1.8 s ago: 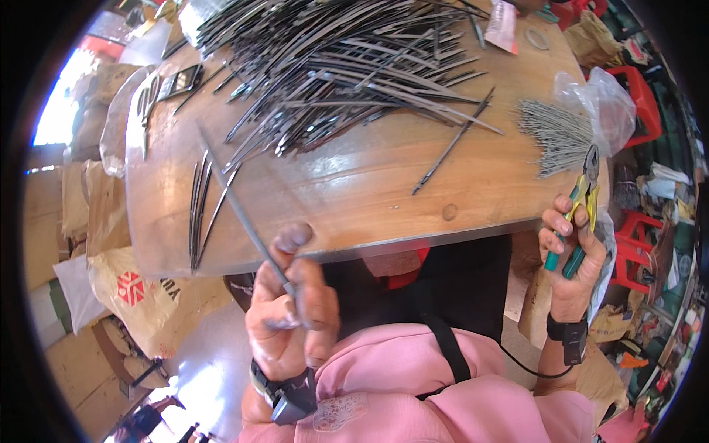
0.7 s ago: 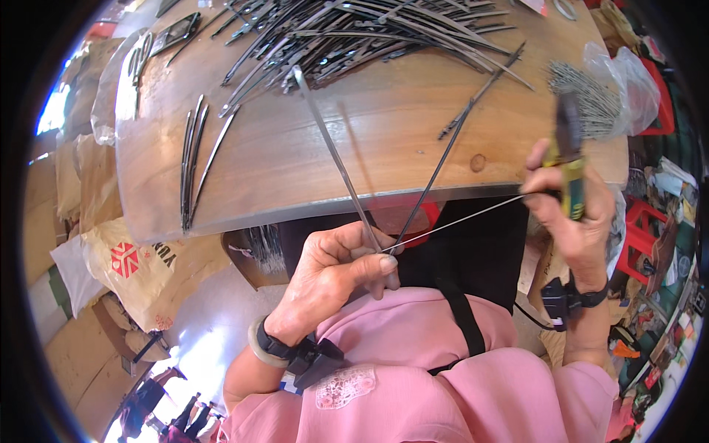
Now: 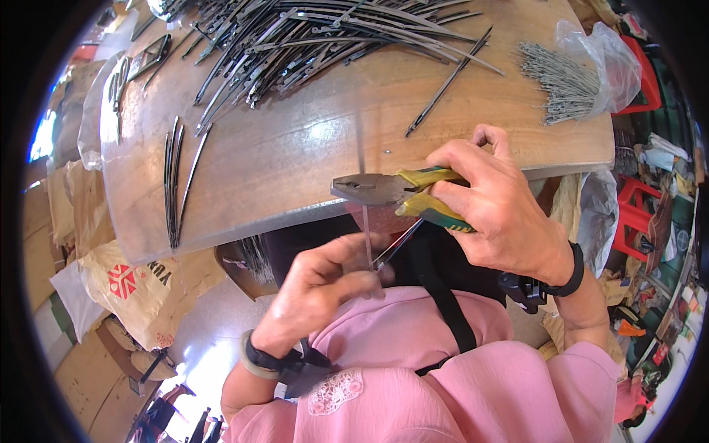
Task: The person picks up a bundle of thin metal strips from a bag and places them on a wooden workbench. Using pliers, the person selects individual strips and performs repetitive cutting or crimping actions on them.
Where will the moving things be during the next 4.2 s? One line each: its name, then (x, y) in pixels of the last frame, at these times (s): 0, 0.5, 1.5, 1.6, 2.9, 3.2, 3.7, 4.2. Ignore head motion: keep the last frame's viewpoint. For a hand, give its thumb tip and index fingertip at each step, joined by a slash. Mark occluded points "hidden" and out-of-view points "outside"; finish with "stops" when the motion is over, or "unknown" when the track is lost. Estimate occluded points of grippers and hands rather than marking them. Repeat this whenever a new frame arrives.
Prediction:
yellow and green pliers: (408, 193) (393, 215) (377, 229) (407, 214) (590, 108) (571, 130) (561, 123) (537, 134)
hinged metal strip: (364, 205) (378, 187) (317, 196) (322, 190) (244, 194) stops
hinged metal strip: hidden hidden hidden hidden (213, 81) (250, 135) (287, 160) (325, 163)
thin silver wire: hidden hidden hidden hidden (492, 155) (484, 180) (465, 230) (430, 221)
left hand: (375, 276)/(387, 260) (397, 240)/(406, 248) (325, 218)/(323, 227) (307, 212)/(307, 220) (181, 168)/(181, 160) (288, 234)/(289, 197) (362, 259)/(368, 229) (386, 265)/(382, 260)
right hand: (448, 219)/(443, 198) (449, 222)/(441, 210) (415, 265)/(419, 234) (446, 252)/(451, 216) (570, 142)/(565, 128) (593, 155)/(574, 131) (574, 157)/(559, 141) (494, 198)/(496, 174)

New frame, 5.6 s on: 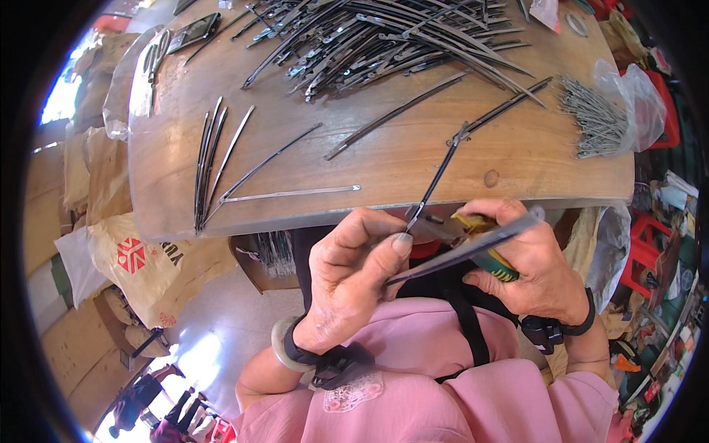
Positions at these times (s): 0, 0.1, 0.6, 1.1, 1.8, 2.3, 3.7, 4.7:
yellow and green pliers: (465, 236) (454, 239) (455, 202) (548, 146) (567, 123) (630, 95) (600, 148) (417, 233)
hinged metal strip: (291, 194) (291, 194) (291, 194) (225, 153) hidden hidden hidden hidden
hinged metal strip: (460, 253) (456, 241) (281, 226) (245, 160) (239, 161) (233, 161) stops
hinged metal strip: (395, 113) (395, 113) (395, 113) (395, 113) (386, 98) (383, 170) (342, 172) (407, 194)
left hand: (401, 240)/(405, 238) (399, 236)/(400, 239) (258, 217)/(264, 209) (215, 203)/(208, 181) (289, 142)/(294, 130) (311, 220)/(307, 222) (398, 257)/(396, 249) (429, 257)/(433, 255)
right hand: (472, 278)/(474, 242) (467, 281)/(472, 252) (450, 255)/(456, 220) (536, 202)/(522, 191) (587, 155)/(588, 138) (632, 140)/(644, 118) (553, 202)/(558, 187) (466, 252)/(460, 233)

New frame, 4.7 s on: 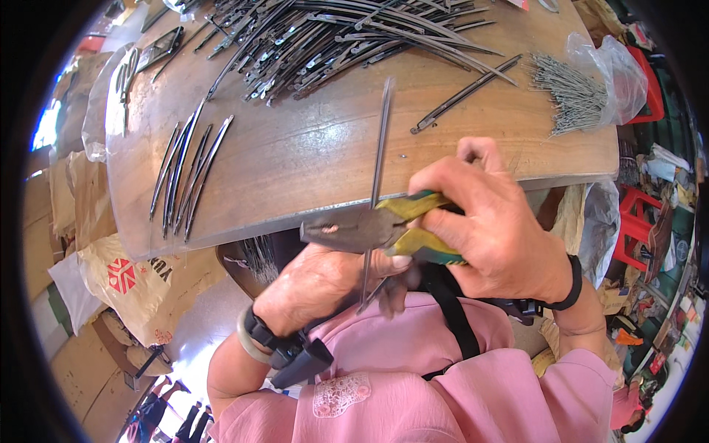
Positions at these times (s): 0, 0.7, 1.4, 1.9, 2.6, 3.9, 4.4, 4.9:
yellow and green pliers: (388, 227) (443, 238) (536, 137) (660, 113) (558, 146) (555, 149) (574, 157) (497, 182)
hinged metal strip: (376, 188) (470, 247) (253, 173) (256, 168) stops
hinged metal strip: (466, 93) (466, 93) (466, 93) (459, 91) (389, 178) (295, 194) (316, 187) (352, 166)
thin silver wire: hidden hidden hidden hidden hidden (477, 215) (489, 206) (439, 235)
left hand: (403, 251)/(409, 249) (382, 239)/(387, 235) (209, 214)/(198, 196) (409, 134)/(399, 129) (411, 273)/(428, 238) (374, 253)/(373, 236) (393, 259)/(394, 243) (400, 266)/(404, 265)
right hand: (442, 243)/(432, 223) (457, 285)/(453, 246) (560, 165)/(559, 148) (622, 119)/(624, 98) (582, 163)/(570, 147) (550, 171)/(541, 151) (568, 177)/(562, 156) (462, 229)/(456, 216)

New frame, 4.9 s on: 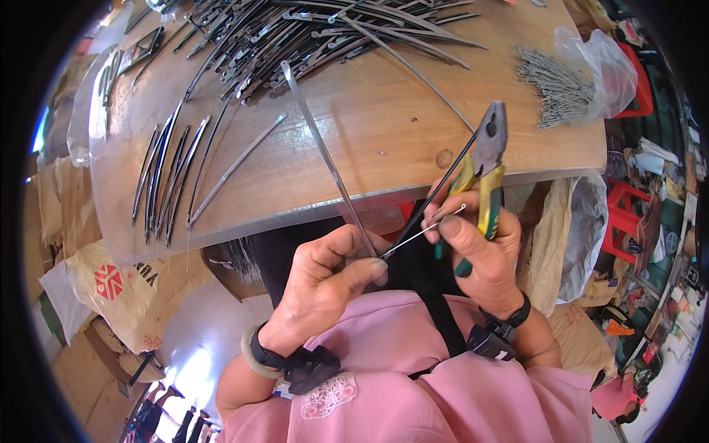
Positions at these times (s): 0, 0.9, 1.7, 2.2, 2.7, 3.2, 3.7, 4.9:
yellow and green pliers: (480, 177) (421, 206) (439, 231) (377, 247) (530, 91) (532, 66) (647, 80) (496, 142)
hinged metal strip: (330, 164) (288, 212) (466, 249) (319, 263) (190, 190) (217, 180) (243, 172) (243, 172)
hinged metal strip: (412, 70) (412, 70) (412, 70) (412, 70) (412, 70) (412, 70) outside (284, 98)
thin silver wire: (421, 233) (372, 271) hidden hidden hidden hidden hidden hidden
left hand: (381, 265)/(386, 264) (357, 265)/(379, 242) (368, 230)/(366, 226) (316, 235)/(299, 242) (200, 227)/(193, 221) (323, 74)/(337, 48) (283, 11)/outside (365, 214)/(373, 188)
right hand: (445, 226)/(438, 212) (462, 227)/(456, 208) (440, 288)/(437, 243) (409, 283)/(411, 247) (546, 125)/(542, 103) (564, 111)/(570, 88) (618, 89)/(618, 80) (453, 195)/(450, 182)

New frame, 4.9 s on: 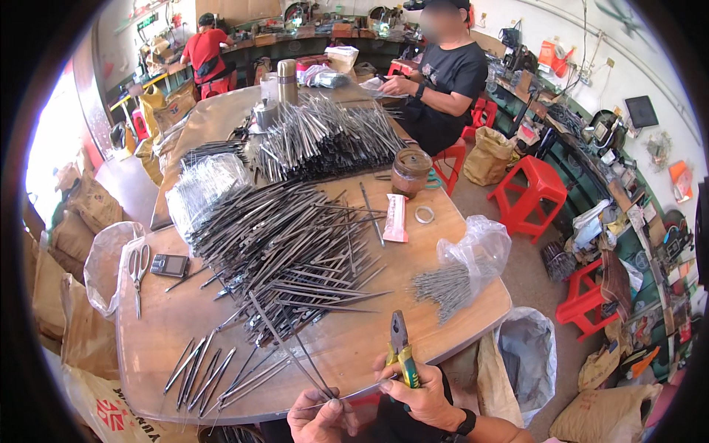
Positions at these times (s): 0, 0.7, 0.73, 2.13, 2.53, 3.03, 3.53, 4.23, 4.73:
yellow and green pliers: (401, 351) (438, 344) (433, 350) (348, 390) (347, 400) (346, 409) (402, 400) (347, 424) (357, 405)
hinged metal strip: (286, 347) (278, 396) (281, 396) (323, 387) (331, 401) (340, 402) (372, 399) (336, 425) (318, 388)
thin silver wire: (354, 393) (376, 401) (375, 404) (356, 417) (351, 430) hidden hidden hidden hidden
left hand: (335, 402)/(338, 390) (337, 429)/(340, 426) (339, 430)/(342, 426) (352, 439)/(354, 437) (333, 440)/(340, 420) (356, 427)/(363, 426) (342, 412)/(344, 411) (315, 420)/(304, 418) (313, 403)/(309, 402)
right hand: (383, 385)/(380, 380) (418, 376)/(416, 372) (416, 378)/(414, 373) (379, 401)/(371, 390) (379, 403)/(370, 397) (377, 408)/(370, 400) (401, 415)/(394, 406) (378, 437)/(372, 420) (371, 432)/(365, 408)

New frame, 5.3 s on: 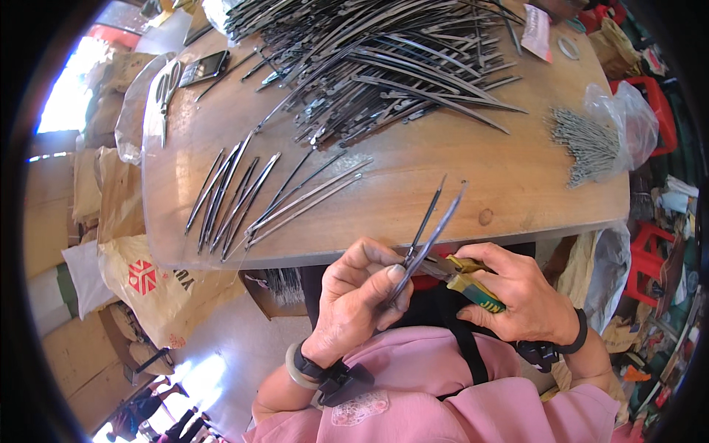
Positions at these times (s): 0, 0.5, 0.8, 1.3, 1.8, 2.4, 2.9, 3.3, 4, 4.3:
yellow and green pliers: (456, 277) (435, 281) (440, 274) (445, 271) (447, 271) (493, 195) (488, 192) (517, 191) (580, 148) (569, 155)
hinged metal strip: (427, 246) (419, 258) (382, 244) (368, 232) (408, 230) (453, 242) (403, 228) (301, 205) stops
hinged metal strip: (301, 89) (301, 89) (301, 89) (301, 89) (301, 89) (301, 89) (301, 89) (301, 89) (276, 100) (276, 86)
left hand: (400, 267)/(391, 267) (385, 272)/(383, 272) (366, 270)/(369, 265) (374, 275)/(380, 265) (401, 288)/(396, 258) (421, 307)/(423, 302) (402, 295)/(403, 280) (270, 246)/(258, 223) (201, 150)/(205, 140) (216, 134)/(218, 121)
right hand: (464, 315)/(463, 280) (450, 313)/(449, 286) (446, 318)/(447, 283) (444, 325)/(441, 284) (450, 312)/(450, 286) (486, 230)/(469, 219) (475, 228)/(467, 223) (499, 228)/(495, 226) (580, 180)/(580, 163) (589, 176)/(587, 158)

